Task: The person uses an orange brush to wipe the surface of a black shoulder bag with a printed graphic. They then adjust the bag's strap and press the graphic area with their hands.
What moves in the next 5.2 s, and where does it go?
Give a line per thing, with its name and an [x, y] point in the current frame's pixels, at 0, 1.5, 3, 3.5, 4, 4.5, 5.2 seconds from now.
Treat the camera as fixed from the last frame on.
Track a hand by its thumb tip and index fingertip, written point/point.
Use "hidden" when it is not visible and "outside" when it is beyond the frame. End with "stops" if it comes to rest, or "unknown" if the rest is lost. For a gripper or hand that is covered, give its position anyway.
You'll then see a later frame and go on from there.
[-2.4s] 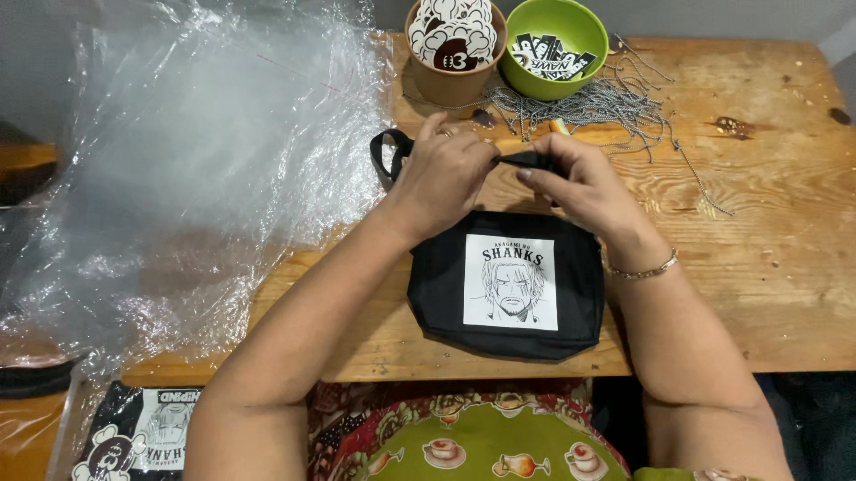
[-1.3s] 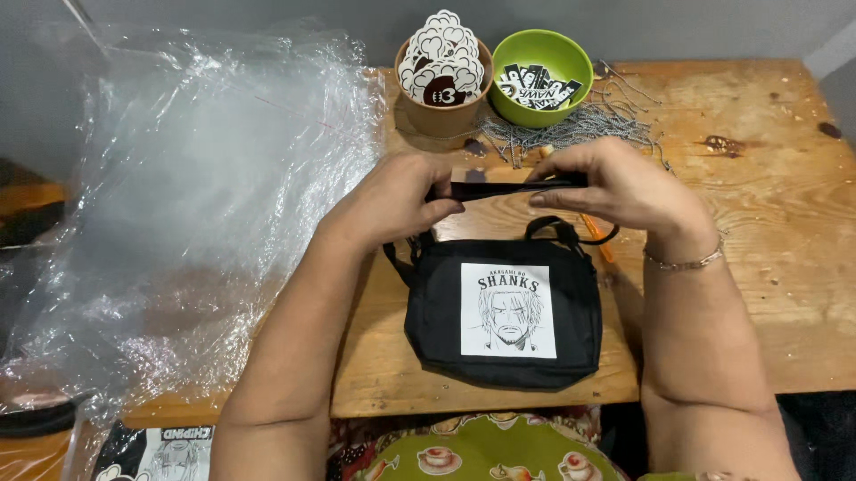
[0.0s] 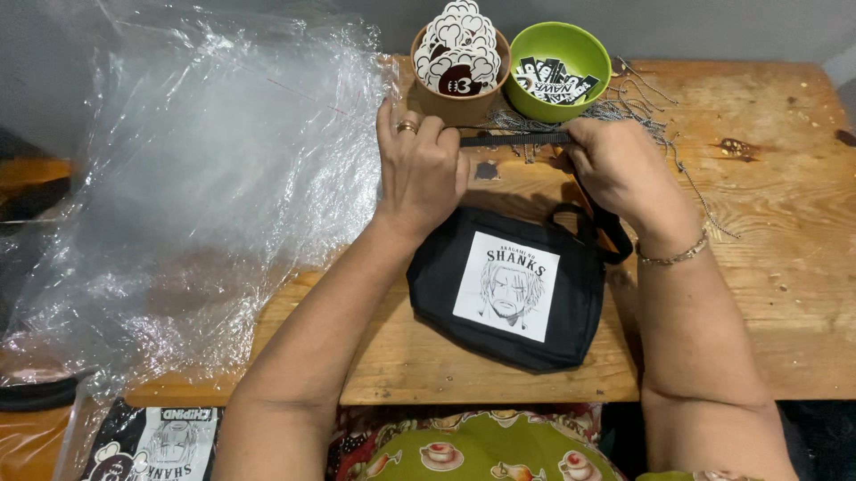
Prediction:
black shoulder bag with printed graphic: [506, 289] [491, 293] [487, 293] [479, 294] [477, 305] stops
left hand: [458, 148]/[449, 150] [465, 220]/[469, 209] [485, 202]/[477, 183] [466, 193]/[457, 201] [465, 209]/[450, 213] [464, 217]/[437, 222] [463, 205]/[450, 227]
right hand: [574, 152]/[573, 156] [586, 102]/[602, 132] [545, 180]/[542, 155] [574, 154]/[560, 133] [578, 149]/[555, 135] [623, 138]/[609, 109] [625, 111]/[617, 90]

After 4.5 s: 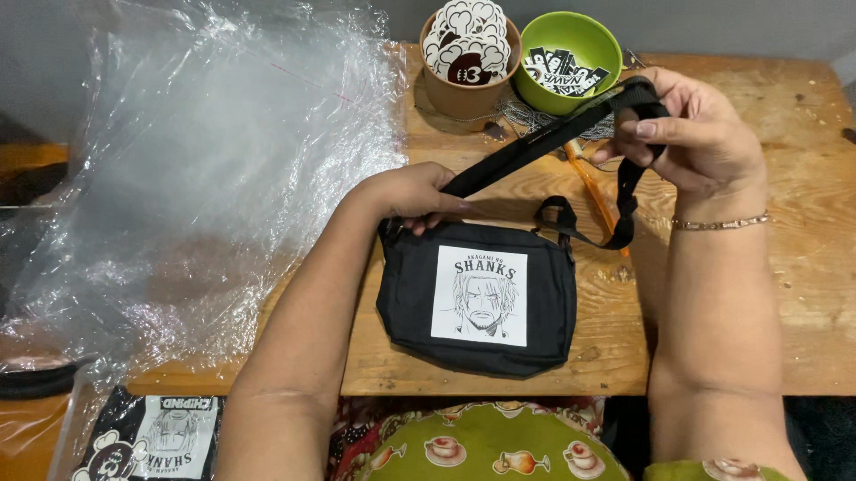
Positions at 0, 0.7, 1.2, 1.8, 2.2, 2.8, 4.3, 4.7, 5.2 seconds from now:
black shoulder bag with printed graphic: [477, 298] [479, 296] [487, 298] [491, 304] [493, 306] [494, 306] [492, 289] stops
left hand: [471, 209]/[444, 214] [470, 197]/[456, 219] [487, 179]/[488, 187] [493, 196]/[489, 185] [496, 205]/[501, 185] [480, 180]/[493, 153] [485, 166]/[479, 162] [483, 169]/[481, 146] [490, 198]/[473, 155]
right hand: [638, 131]/[625, 101] [636, 105]/[630, 83] [496, 182]/[487, 144] [485, 213]/[473, 180] [476, 214]/[473, 184] [531, 200]/[518, 196] [501, 159]/[506, 166] [481, 181]/[480, 169] [510, 172]/[504, 160]

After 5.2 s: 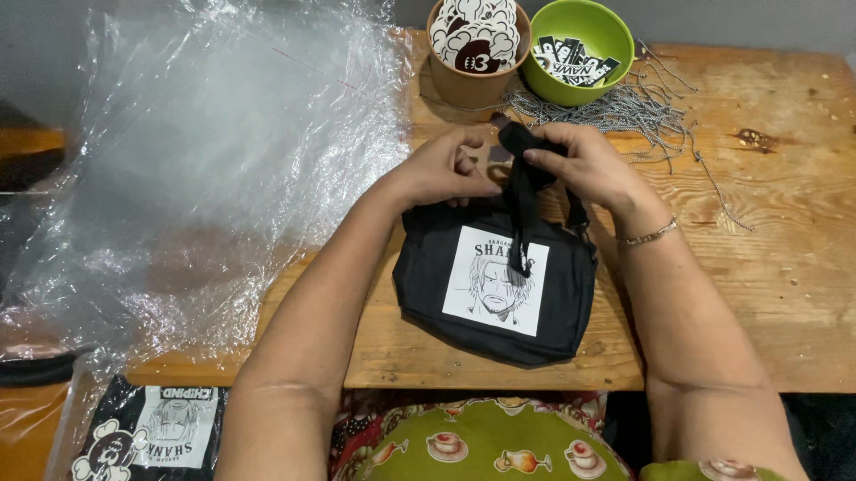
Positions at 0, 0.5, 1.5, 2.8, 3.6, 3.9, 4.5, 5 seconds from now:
black shoulder bag with printed graphic: [495, 282] [494, 288] [501, 289] [498, 291] [495, 292] [494, 293] [500, 299] [502, 303]
left hand: [496, 191]/[479, 146] [483, 192]/[483, 190] [494, 171]/[494, 182] [501, 169]/[470, 192] [487, 195]/[466, 206] [484, 193]/[464, 204] [495, 172]/[490, 200] [514, 178]/[502, 201]
right hand: [516, 164]/[510, 152] [555, 170]/[550, 155] [571, 165]/[575, 161] [646, 154]/[624, 107] [767, 70]/[778, 37] [782, 63]/[802, 47] [498, 204]/[471, 205] [477, 227]/[456, 223]

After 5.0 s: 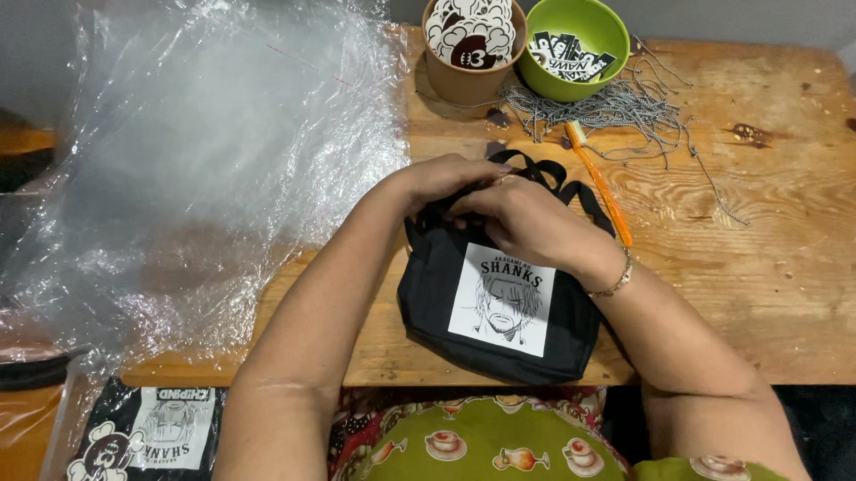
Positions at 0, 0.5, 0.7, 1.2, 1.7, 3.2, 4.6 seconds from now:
black shoulder bag with printed graphic: [500, 299] [500, 298] [501, 298] [501, 298] [508, 296] [502, 281] [503, 280]
left hand: [511, 174]/[499, 198] [491, 183]/[495, 198] [488, 183]/[491, 196] [486, 180]/[491, 193] [527, 225]/[499, 205] [537, 253]/[518, 223] [557, 222]/[519, 219]
right hand: [475, 224]/[453, 220] [583, 189]/[576, 181] [571, 205]/[571, 180] [550, 200]/[538, 192] [504, 184]/[497, 149] [528, 189]/[520, 185] [525, 200]/[510, 204]

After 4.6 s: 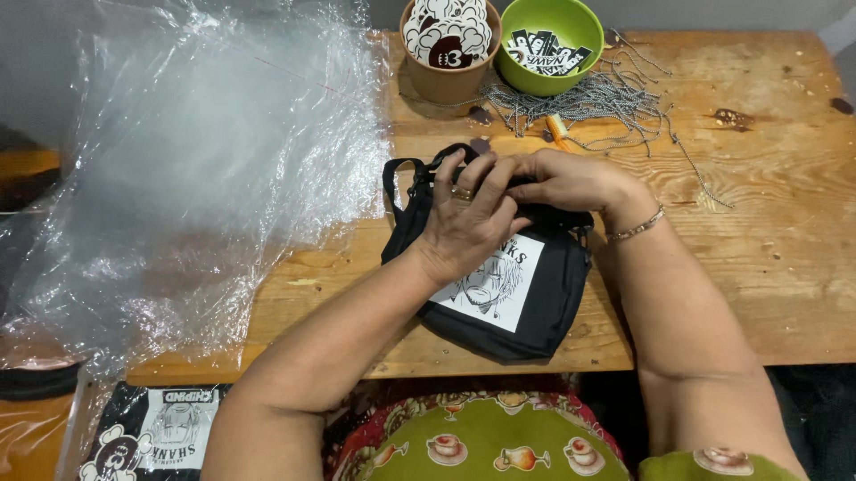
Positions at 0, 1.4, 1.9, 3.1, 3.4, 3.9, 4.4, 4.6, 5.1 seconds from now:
black shoulder bag with printed graphic: [488, 271] [490, 280] [499, 270] [498, 241] [497, 242] [497, 243] [494, 238] stops
left hand: [536, 211]/[499, 210] [504, 212]/[487, 202] [493, 198]/[478, 192] [517, 221]/[459, 146] [517, 220]/[463, 146] [518, 219]/[468, 146] [533, 218]/[484, 148] [537, 219]/[486, 151] [537, 220]/[494, 154]
right hand: [507, 192]/[493, 198] [489, 231]/[491, 222] [502, 226]/[489, 190] [494, 186]/[500, 184] [475, 184]/[479, 167] [482, 178]/[493, 187] [489, 189]/[456, 179] [497, 181]/[469, 176] [475, 155]/[460, 163]

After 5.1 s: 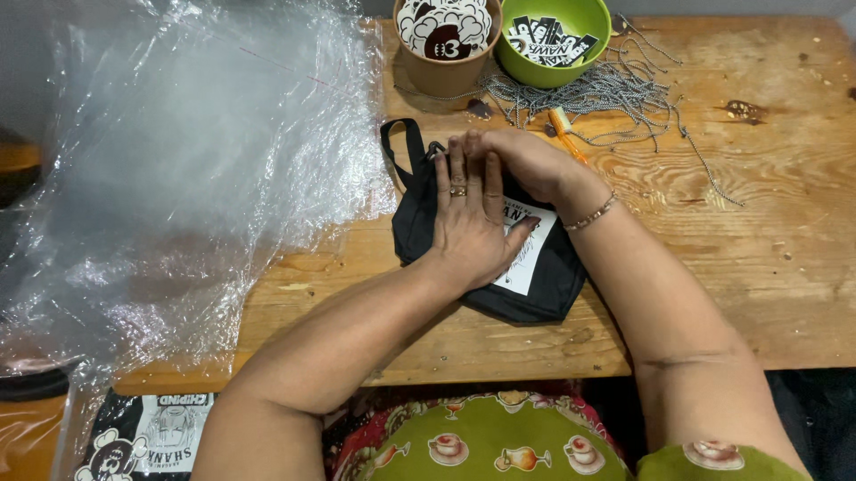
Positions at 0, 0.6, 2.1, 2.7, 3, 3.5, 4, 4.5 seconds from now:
black shoulder bag with printed graphic: [492, 238] [494, 239] [474, 229] [476, 235] [475, 231] [475, 232] [477, 232] [484, 232]
left hand: [539, 220]/[494, 152] [536, 222]/[479, 148] [503, 204]/[453, 143] [479, 196]/[475, 145] [472, 187]/[454, 179] [475, 184]/[460, 157] [479, 180]/[452, 189] [493, 184]/[473, 187]
right hand: [474, 152]/[459, 160] [500, 188]/[474, 164] [496, 191]/[480, 146] [495, 185]/[483, 166] [488, 193]/[480, 163] [496, 183]/[496, 155] [507, 176]/[513, 151] [512, 162]/[509, 165]

